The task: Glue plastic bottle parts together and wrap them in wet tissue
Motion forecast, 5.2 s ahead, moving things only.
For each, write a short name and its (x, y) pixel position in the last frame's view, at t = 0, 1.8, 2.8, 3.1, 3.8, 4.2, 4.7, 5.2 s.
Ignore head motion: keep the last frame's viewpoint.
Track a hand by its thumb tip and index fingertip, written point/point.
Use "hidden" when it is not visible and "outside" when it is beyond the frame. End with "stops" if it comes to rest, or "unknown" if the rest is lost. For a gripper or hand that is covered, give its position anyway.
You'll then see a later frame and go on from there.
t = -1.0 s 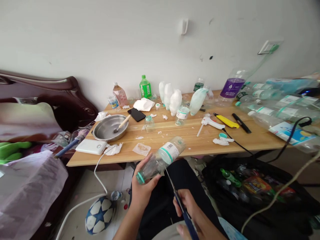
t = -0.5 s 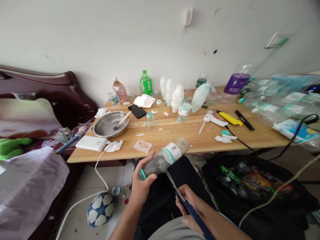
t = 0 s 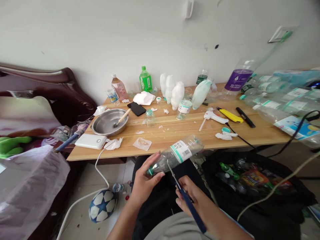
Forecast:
blue-handled scissors: (183, 194) hidden (183, 199) (185, 202) (186, 204) stops
clear plastic bottle with white and teal label: (177, 154) (178, 157) (180, 161) stops
left hand: (163, 172)/(159, 155) (164, 172)/(158, 159) (164, 174)/(161, 162) (167, 177)/(163, 163) (167, 181)/(163, 165) (168, 184)/(164, 167) (164, 180)/(159, 162) (166, 178)/(162, 166)

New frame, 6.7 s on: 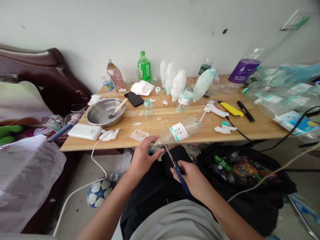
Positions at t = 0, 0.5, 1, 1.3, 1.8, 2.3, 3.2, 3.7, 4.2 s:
blue-handled scissors: (177, 169) (170, 148) (171, 149) (170, 149) (175, 145) (180, 137) (188, 126) stops
clear plastic bottle with white and teal label: (177, 133) (165, 117) (176, 124) (177, 130) (167, 125) (160, 126) (154, 134) (167, 167) hidden
clear bottle top with teal ring: hidden hidden hidden hidden hidden hidden (130, 142) (145, 156) hidden
left hand: (162, 150)/(160, 139) (159, 133)/(158, 123) (158, 134)/(160, 120) (158, 134)/(159, 123) (145, 133)/(149, 124) (142, 127)/(144, 119) (142, 140)/(138, 126) (144, 160)/(150, 143) (146, 184)/(156, 175)
right hand: (171, 171)/(177, 176) (166, 151)/(168, 156) (166, 150)/(171, 156) (164, 148)/(170, 155) (164, 141)/(173, 149) unknown

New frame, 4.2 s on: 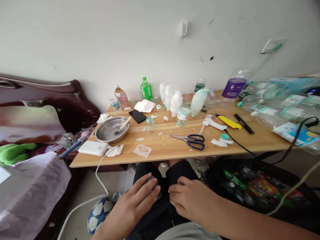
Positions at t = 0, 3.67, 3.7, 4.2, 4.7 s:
blue-handled scissors: (190, 140) (190, 140) (190, 140) (187, 140) (186, 134)
clear bottle top with teal ring: hidden (132, 133) (132, 131) (137, 125) (138, 130)
left hand: (149, 199)/(159, 189) (127, 125)/(130, 127) (128, 123)/(131, 126) (136, 120)/(133, 119) (134, 127)/(135, 131)

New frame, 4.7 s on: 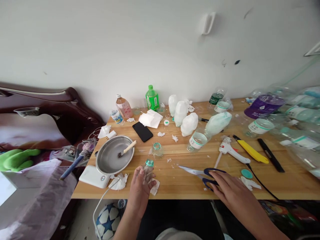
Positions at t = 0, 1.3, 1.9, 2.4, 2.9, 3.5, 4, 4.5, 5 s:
blue-handled scissors: (204, 175) (192, 200) (183, 201) (176, 202) (178, 194) (179, 194) (179, 193) (179, 191) (177, 189)
clear bottle top with teal ring: (148, 170) (143, 177) (148, 189) (149, 192) (148, 194) (150, 194) (150, 191) (149, 184) (148, 184)
left hand: (143, 168)/(143, 168) (142, 175)/(146, 174) (142, 173)/(151, 179) (144, 174)/(157, 182) (147, 185)/(155, 181) (147, 184)/(153, 182) (146, 184)/(151, 179) (153, 185)/(151, 180) (151, 186)/(147, 183)
right hand: (214, 184)/(209, 174) (190, 198)/(189, 208) unknown

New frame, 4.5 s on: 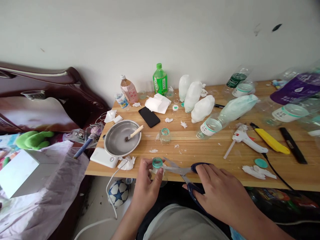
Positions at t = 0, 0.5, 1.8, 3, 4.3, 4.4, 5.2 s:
left hand: (161, 168)/(158, 164) (158, 168)/(154, 166) (158, 168)/(152, 163) (158, 168)/(152, 164) (159, 171)/(158, 162) stops
right hand: (191, 180)/(196, 174) (194, 179)/(197, 173) (188, 183)/(194, 174) (188, 184)/(195, 175) (198, 180)/(202, 174) (198, 181)/(204, 175) (195, 182)/(200, 179)

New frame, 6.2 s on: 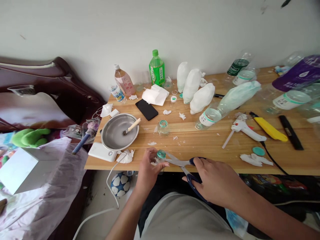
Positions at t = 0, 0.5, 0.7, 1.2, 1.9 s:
left hand: (170, 162)/(157, 154) (168, 161)/(159, 151) (168, 161)/(160, 153) (169, 159)/(164, 154) (166, 157)/(165, 153)

